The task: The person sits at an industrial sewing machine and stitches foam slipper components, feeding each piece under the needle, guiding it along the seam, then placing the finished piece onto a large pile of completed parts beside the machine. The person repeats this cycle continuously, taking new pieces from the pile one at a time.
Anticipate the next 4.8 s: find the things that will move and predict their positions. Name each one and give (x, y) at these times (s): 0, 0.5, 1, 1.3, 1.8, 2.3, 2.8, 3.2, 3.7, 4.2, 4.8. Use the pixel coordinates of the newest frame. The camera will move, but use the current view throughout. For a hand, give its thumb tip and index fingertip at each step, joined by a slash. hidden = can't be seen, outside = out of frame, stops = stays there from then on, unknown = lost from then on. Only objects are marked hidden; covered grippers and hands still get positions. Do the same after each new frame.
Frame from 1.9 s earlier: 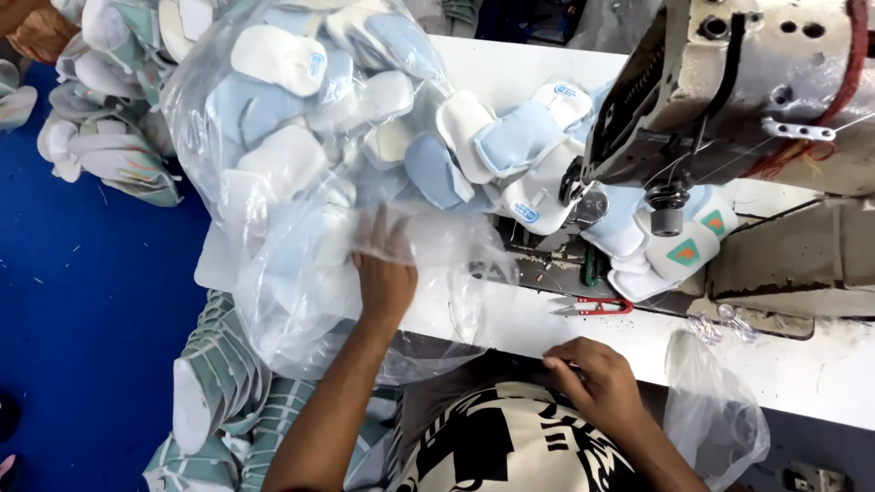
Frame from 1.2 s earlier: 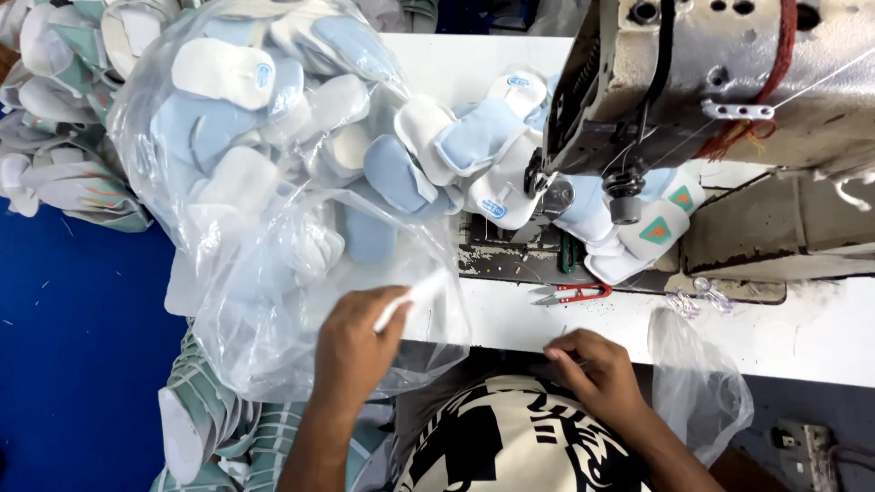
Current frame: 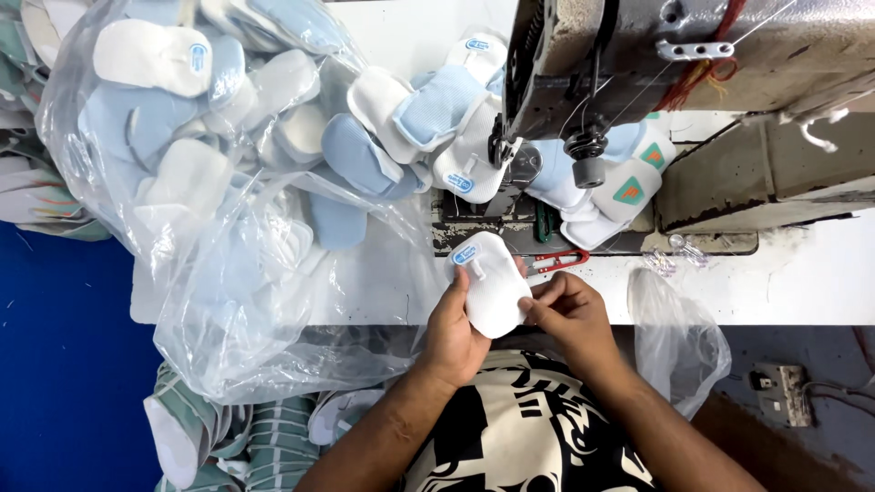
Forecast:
white and blue foam piece with blue logo: (491, 283) (492, 276) (491, 229) (485, 224) (466, 174) (470, 155) (462, 130) (446, 176) (448, 165) (443, 162) (449, 168)
left hand: (455, 267)/(497, 252) (522, 311)/(516, 273) (534, 250)/(512, 211) (527, 241)/(504, 204) (493, 204)/(487, 154) (492, 196)/(489, 137) (485, 174)/(487, 116) (478, 195)/(466, 158) (491, 183)/(476, 149) (489, 176)/(474, 141) (435, 185)/(414, 168)
right hand: (527, 303)/(539, 309) (541, 293)/(535, 276) (539, 218)/(533, 210) (530, 208)/(531, 204) (598, 208)/(608, 197) unknown

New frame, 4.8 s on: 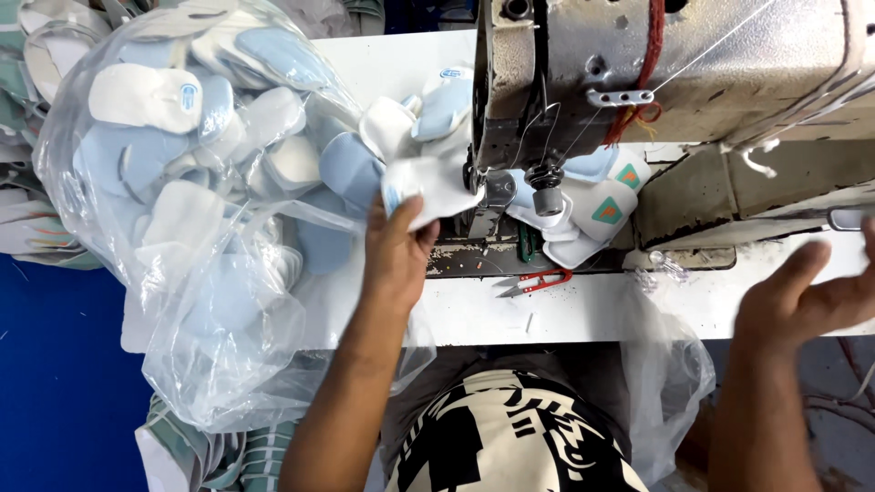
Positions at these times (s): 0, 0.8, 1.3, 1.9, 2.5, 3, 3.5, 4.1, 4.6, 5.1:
white and blue foam piece with blue logo: (431, 189) (455, 235) (459, 233) (455, 234) (452, 235) (454, 237) (448, 231) (448, 218) (445, 180) (454, 167)
metal sewing machine lever: (849, 219) (849, 219) (849, 219) (849, 219) (849, 219) (849, 219) (849, 219) (849, 219) (821, 220) (846, 218)
left hand: (417, 206)/(399, 190) (456, 254)/(461, 247) (460, 254)/(461, 247) (452, 252)/(464, 257) (472, 256)/(469, 242) (457, 234)/(464, 228) (472, 245)/(466, 230) (465, 229)/(467, 218) (471, 201)/(469, 194) (453, 180)/(442, 158)
right hand: (801, 239)/(844, 234) (491, 197)/(487, 193) (491, 203)/(488, 204) (470, 232)/(475, 208) (482, 215)/(480, 223) (489, 213)/(486, 223) (487, 223)/(512, 226) (488, 219)/(510, 220) (816, 218)/(854, 210) (617, 305)/(624, 294)

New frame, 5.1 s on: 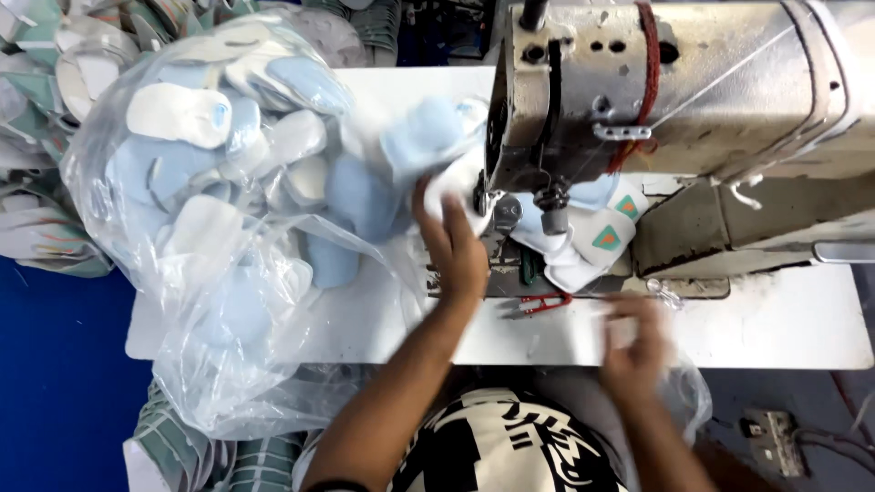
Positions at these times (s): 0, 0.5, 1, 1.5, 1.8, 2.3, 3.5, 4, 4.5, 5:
white and blue foam piece with blue logo: (459, 189) (431, 162) stops
white and blue foam piece with blue logo: (332, 257) (332, 257) (328, 251) (403, 328) (468, 323) (472, 331) (446, 219) (446, 207) (433, 203) (424, 217)
metal sewing machine lever: (838, 253) (838, 253) (838, 253) (838, 253) (838, 253) (838, 253) (838, 253) (838, 253) (819, 253) (818, 253)
left hand: (454, 202)/(444, 182) (368, 331)/(378, 331) (363, 270)/(333, 247) (399, 363)/(385, 350) (455, 361)/(440, 333) (452, 331)/(465, 314) (467, 248)/(458, 201) (459, 243)/(468, 191) (469, 238)/(457, 188) (469, 236)/(436, 199)
right hand: (608, 327)/(615, 316) (470, 404)/(474, 397) (466, 414)/(470, 397) (474, 384)/(463, 379) (494, 346)/(487, 345) (512, 338)/(504, 327) (507, 242)/(524, 239) (790, 269)/(823, 245) (814, 264)/(835, 247) (807, 263)/(834, 248)

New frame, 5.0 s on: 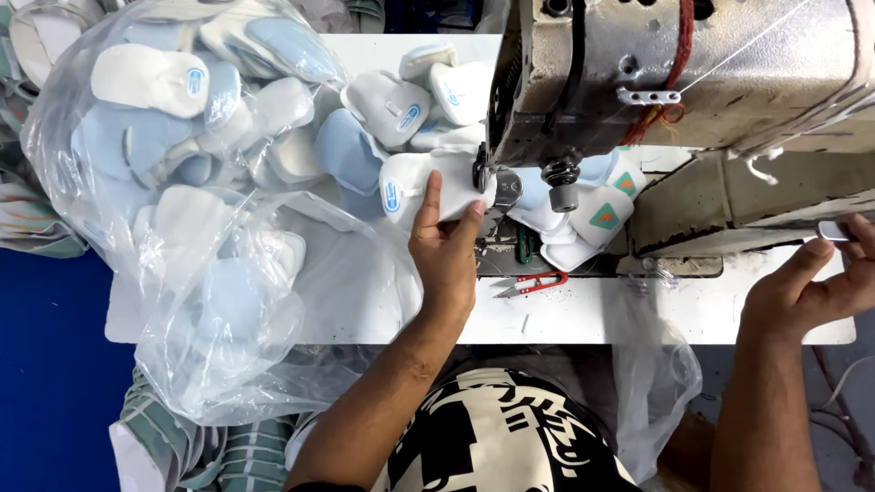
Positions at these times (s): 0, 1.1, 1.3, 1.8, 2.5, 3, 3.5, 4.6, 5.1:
white and blue foam piece with blue logo: (435, 187) (462, 223) (463, 212) (457, 186) stops
white and blue foam piece with blue logo: hidden hidden hidden hidden hidden hidden (483, 303) (492, 241) (459, 193)
metal sewing machine lever: (838, 230) (836, 228) (838, 225) (804, 229) hidden hidden hidden (850, 220) (850, 220)
left hand: (480, 209)/(444, 170) (464, 246)/(493, 244) (468, 234)/(501, 239) (464, 203)/(492, 217) (380, 280)/(381, 273) (377, 237)/(355, 222) (482, 328)/(464, 284) (532, 268)/(500, 225) (491, 219)/(471, 167)
right hand: (825, 240)/(854, 225) (818, 235)/(845, 225) (820, 231)/(848, 220) (777, 237)/(824, 225) (561, 351)/(561, 351) (500, 362)/(504, 357) (491, 342)/(489, 305) (524, 222)/(523, 216) (665, 199)/(697, 193)

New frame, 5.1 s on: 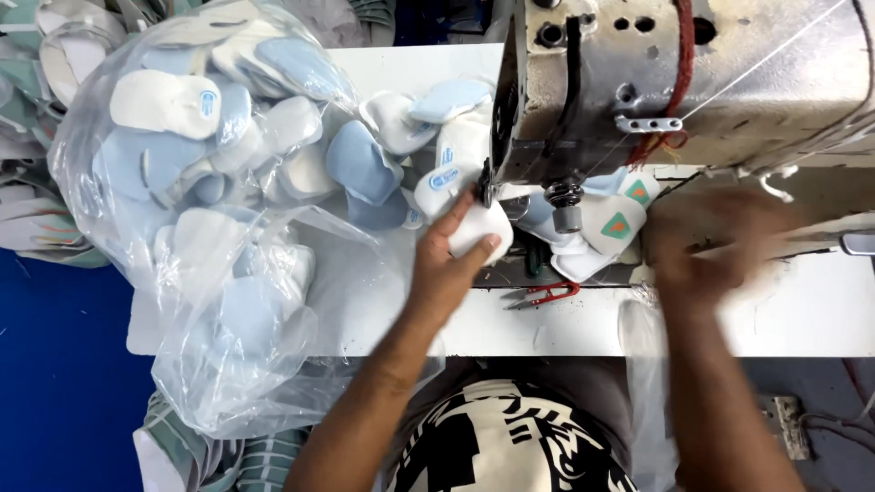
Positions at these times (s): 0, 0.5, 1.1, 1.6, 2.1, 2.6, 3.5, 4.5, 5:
white and blue foam piece with blue logo: (463, 212) (462, 187) (459, 164) (447, 182) (464, 221) (455, 223) (455, 196) (471, 238) (468, 233)
metal sewing machine lever: (859, 245) (861, 247) (863, 245) (865, 246) outside stops
left hand: (496, 238)/(475, 186) (485, 223)/(485, 168) (483, 211)/(482, 151) (468, 208)/(470, 178) (489, 246)/(490, 219) (482, 241)/(488, 217) (493, 217)/(487, 193) (474, 258)/(468, 236) (471, 257)/(467, 239)
right hand: (674, 219)/(707, 213) outside (859, 254)/outside (857, 256)/outside (530, 223)/(525, 214) (499, 272)/(502, 263) (530, 331)/(538, 332) (500, 273)/(512, 225) (493, 261)/(501, 220)

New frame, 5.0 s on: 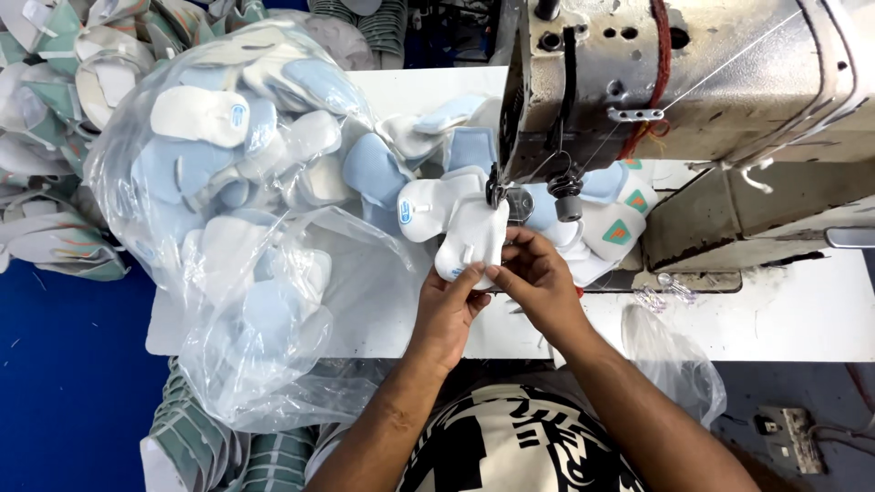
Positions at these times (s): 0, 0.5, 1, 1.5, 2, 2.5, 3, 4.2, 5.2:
white and blue foam piece with blue logo: (472, 242) (474, 227) (476, 213) (473, 203) (479, 196) stops
white and blue foam piece with blue logo: hidden hidden hidden hidden hidden hidden hidden (465, 321) (511, 274)
metal sewing machine lever: (848, 238) (848, 238) (818, 246) hidden hidden hidden hidden (844, 226) (844, 226)
left hand: (475, 266)/(470, 250) (477, 253)/(477, 237) (482, 236)/(480, 228) (484, 228)/(482, 211) (439, 307)/(445, 304) (332, 264)/(323, 257) (329, 279)/(344, 276) (444, 338)/(445, 319) (551, 295)/(532, 257)
right hand: (495, 269)/(502, 232) (506, 286)/(517, 228) (767, 258)/(829, 242) (560, 358)/(558, 340) (543, 374)/(536, 364) (503, 369)/(495, 360) (511, 378)/(505, 370) (500, 327)/(495, 316) (542, 259)/(534, 252)

